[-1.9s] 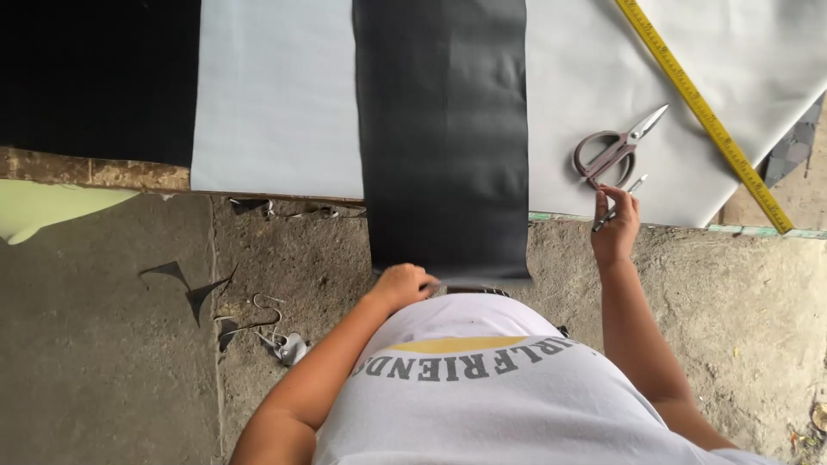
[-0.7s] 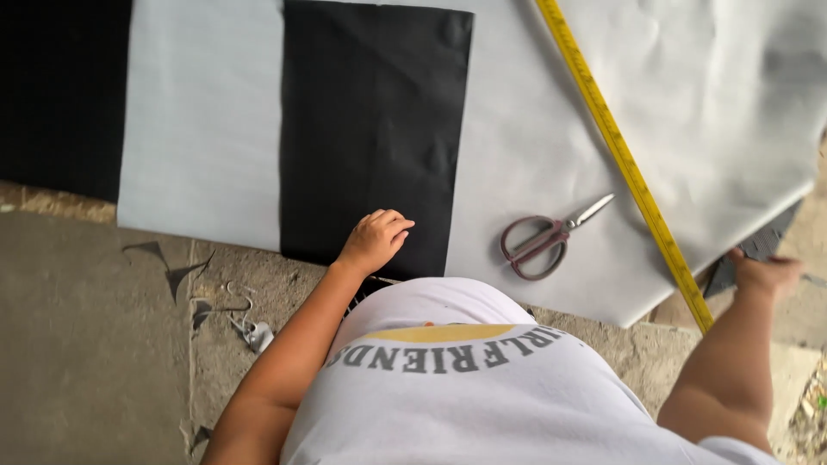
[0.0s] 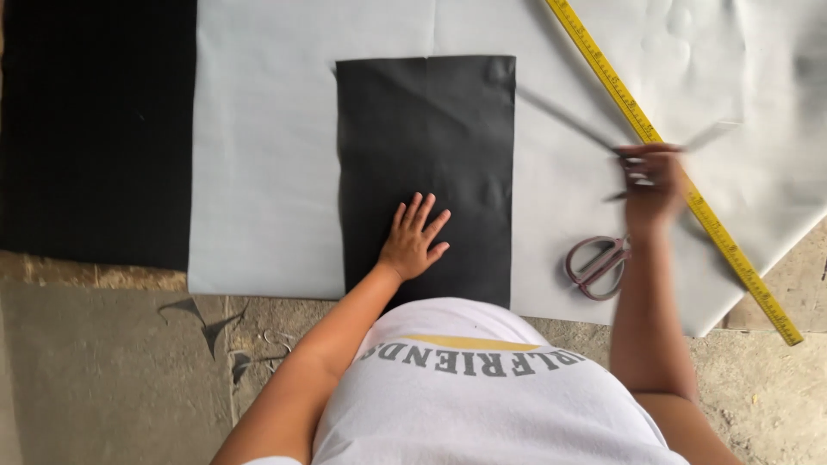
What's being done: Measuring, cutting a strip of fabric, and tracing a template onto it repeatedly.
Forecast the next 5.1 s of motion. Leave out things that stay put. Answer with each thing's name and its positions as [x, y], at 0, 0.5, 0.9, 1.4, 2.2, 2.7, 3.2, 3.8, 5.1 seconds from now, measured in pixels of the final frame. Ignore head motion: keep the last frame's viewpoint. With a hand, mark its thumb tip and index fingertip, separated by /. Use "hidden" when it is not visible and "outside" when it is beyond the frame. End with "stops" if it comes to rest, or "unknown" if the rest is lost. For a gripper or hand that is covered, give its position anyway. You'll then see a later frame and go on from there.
dark trapezoid template: [620, 145] [432, 140] [441, 124] [441, 113] [438, 100] stops
long yellow ruler: [650, 137] [650, 137] [650, 137] [650, 137] [650, 137] [650, 137] [658, 161] [589, 189] [590, 158]
ballpoint pen: [659, 173] [504, 161] [517, 142] [519, 134] [518, 136] [518, 137] [653, 151] [682, 204] [655, 174]
left hand: [449, 244]/[451, 209] [403, 200]/[403, 172] [393, 135]/[387, 111] [387, 104]/[382, 82] [391, 101]/[362, 65] [390, 97]/[360, 68] [356, 99]/[338, 76] [340, 123]/[332, 104] [357, 128]/[350, 108]
right hand: [634, 155]/[644, 173] [460, 169]/[480, 152] [470, 153]/[494, 135] [468, 140]/[494, 124] [474, 136]/[494, 125] [472, 138]/[495, 126] [604, 142]/[633, 130] [658, 214]/[647, 191] [631, 178]/[623, 170]

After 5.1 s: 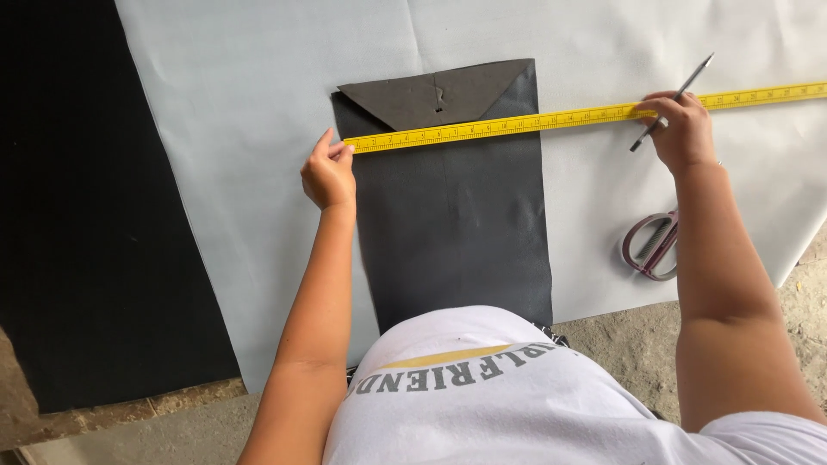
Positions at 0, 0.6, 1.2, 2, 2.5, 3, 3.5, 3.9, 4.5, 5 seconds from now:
dark trapezoid template: [438, 98] [438, 98] [438, 98] [402, 60] [403, 72] stops
long yellow ruler: [607, 114] [604, 110] [731, 22] [799, 80] stops
maroon-handled scissors: [664, 235] [664, 235] [664, 235] [664, 235] [679, 230] [569, 220] [557, 198] [555, 194] [559, 209] [559, 208]
ballpoint pen: [672, 102] [633, 98] [749, 18] [661, 52] stops
left hand: [347, 149]/[333, 131] [342, 146]/[332, 134] [423, 191]/[430, 166] [474, 84]/[472, 48] [543, 256]/[538, 231] [551, 249]/[547, 236] stops
right hand: [646, 113]/[637, 108] [594, 119]/[602, 91] [721, 32]/outside [662, 251]/[707, 237] [644, 253]/[685, 224] [550, 208]/[547, 217] [539, 184]/[536, 199] [541, 183]/[538, 191] [544, 199]/[541, 202] [547, 198]/[543, 208]

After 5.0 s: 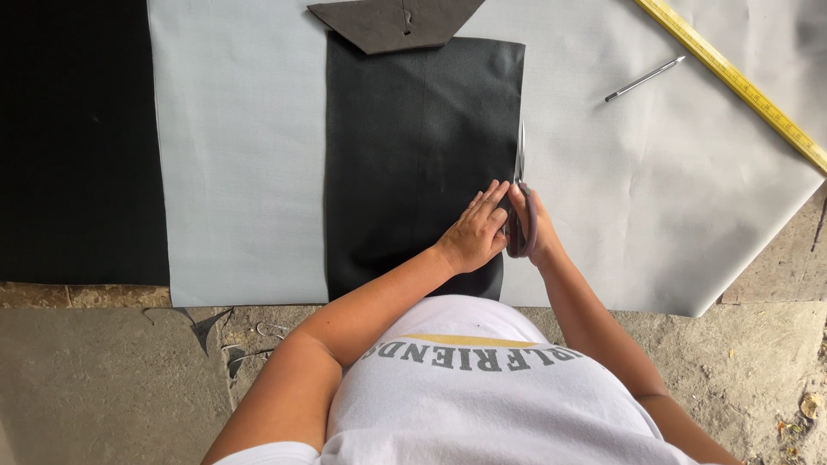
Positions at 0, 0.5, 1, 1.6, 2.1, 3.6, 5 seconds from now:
black rectangular fabric panel: [421, 174] [421, 173] [421, 174] [421, 174] [422, 174] [425, 177] [417, 192]
maroon-handled scissors: [521, 194] [517, 192] [519, 186] [517, 187] [521, 176] [531, 114] [623, 130]
left hand: [502, 233]/[500, 225] [506, 235]/[502, 223] [503, 236]/[501, 226] [503, 237]/[499, 226] [500, 236]/[501, 226] [502, 237]/[499, 229] [345, 210]/[329, 208]
right hand: [513, 184]/[509, 197] [505, 181]/[504, 190] [509, 174]/[508, 186] [506, 177]/[506, 189] [510, 161]/[511, 178] [513, 94]/[517, 118] [502, 217]/[510, 218]

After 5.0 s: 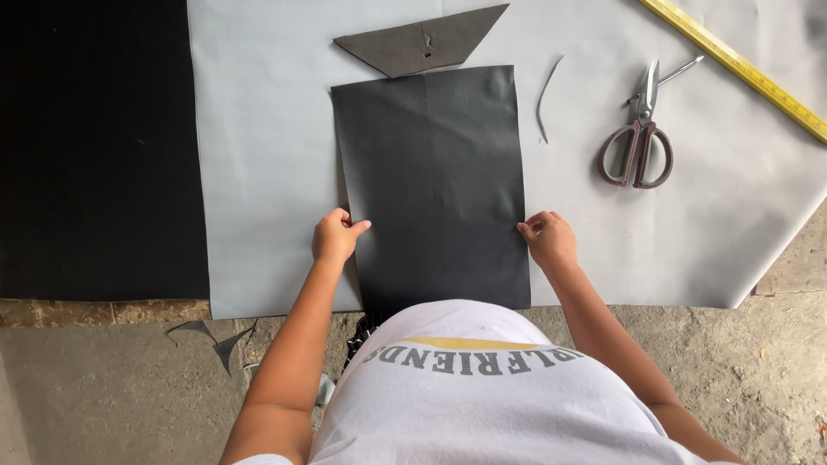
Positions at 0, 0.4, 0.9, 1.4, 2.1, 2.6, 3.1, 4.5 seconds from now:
dark trapezoid template: [424, 45] [424, 45] [411, 40] [415, 104] stops
left hand: [369, 224]/[352, 223] [339, 177]/[326, 178] [337, 148]/[330, 150] [389, 156]/[388, 139] [403, 148]/[397, 121] [402, 147]/[399, 119] [402, 146]/[399, 119] [398, 131]/[397, 119]
right hand: [520, 224]/[529, 224] [499, 147]/[509, 119] [455, 68]/[428, 10] [462, 133]/[443, 86] [453, 130]/[435, 84] [454, 129]/[436, 82] [454, 127]/[437, 81] [457, 119]/[452, 78]

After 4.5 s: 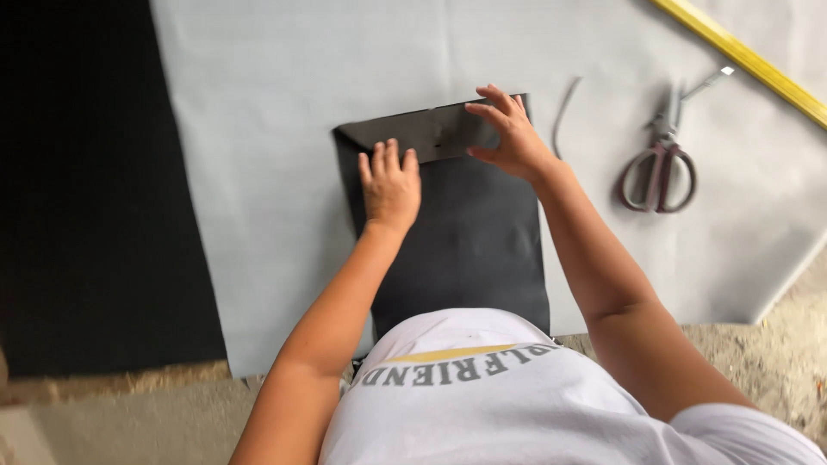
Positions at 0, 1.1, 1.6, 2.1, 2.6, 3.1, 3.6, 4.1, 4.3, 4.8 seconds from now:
ballpoint pen: [693, 93] [652, 92] [493, 122] [497, 122] [497, 122] [503, 147] [495, 147] [482, 168] [464, 179] [375, 171]
left hand: [413, 166]/[411, 153] [399, 135]/[409, 130] [394, 139]/[412, 129] [397, 138]/[413, 126] [395, 141]/[408, 125] [402, 142]/[413, 124] [405, 140]/[414, 123] [396, 135]/[422, 114] [395, 132]/[426, 113] [397, 143]/[436, 117]
right hand: [477, 148]/[470, 106] [667, 85]/[635, 70] [472, 153]/[476, 110] [475, 152]/[478, 113] [472, 155]/[477, 110] [480, 150]/[487, 135] [469, 154]/[483, 137] [478, 158]/[469, 148] [456, 174]/[458, 166] [372, 167]/[358, 158]

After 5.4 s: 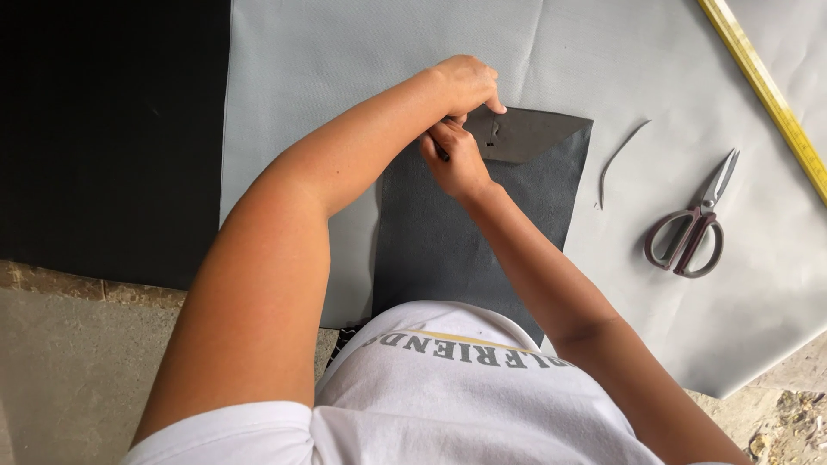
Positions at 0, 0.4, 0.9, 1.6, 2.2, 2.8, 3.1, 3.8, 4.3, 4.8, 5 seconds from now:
dark trapezoid template: [496, 134] [494, 131] [493, 132] [492, 128] [490, 128] [489, 128] [491, 129] [493, 128] [493, 207] [486, 167] [487, 137]
ballpoint pen: [439, 149] [473, 180] [592, 148] [576, 117] [573, 115] [475, 164] [550, 176] [566, 184] [596, 199] [579, 193] [582, 167]
left hand: [459, 116]/[503, 112] [449, 118]/[501, 107] [450, 115]/[501, 108] [446, 108]/[498, 104] [456, 136]/[482, 112] [455, 136]/[491, 116] [455, 137]/[491, 117] [454, 134]/[491, 114] [438, 239]/[462, 199] [406, 183]/[411, 171] [409, 153]/[411, 141]
right hand: [427, 136]/[434, 150] [467, 175]/[456, 169] [570, 150]/[568, 140] [533, 155]/[556, 121] [533, 154]/[551, 116] [476, 167]/[464, 168] [544, 174]/[533, 176] [558, 171]/[546, 171] [554, 216]/[578, 198] [551, 191]/[560, 188] [553, 170]/[564, 164]

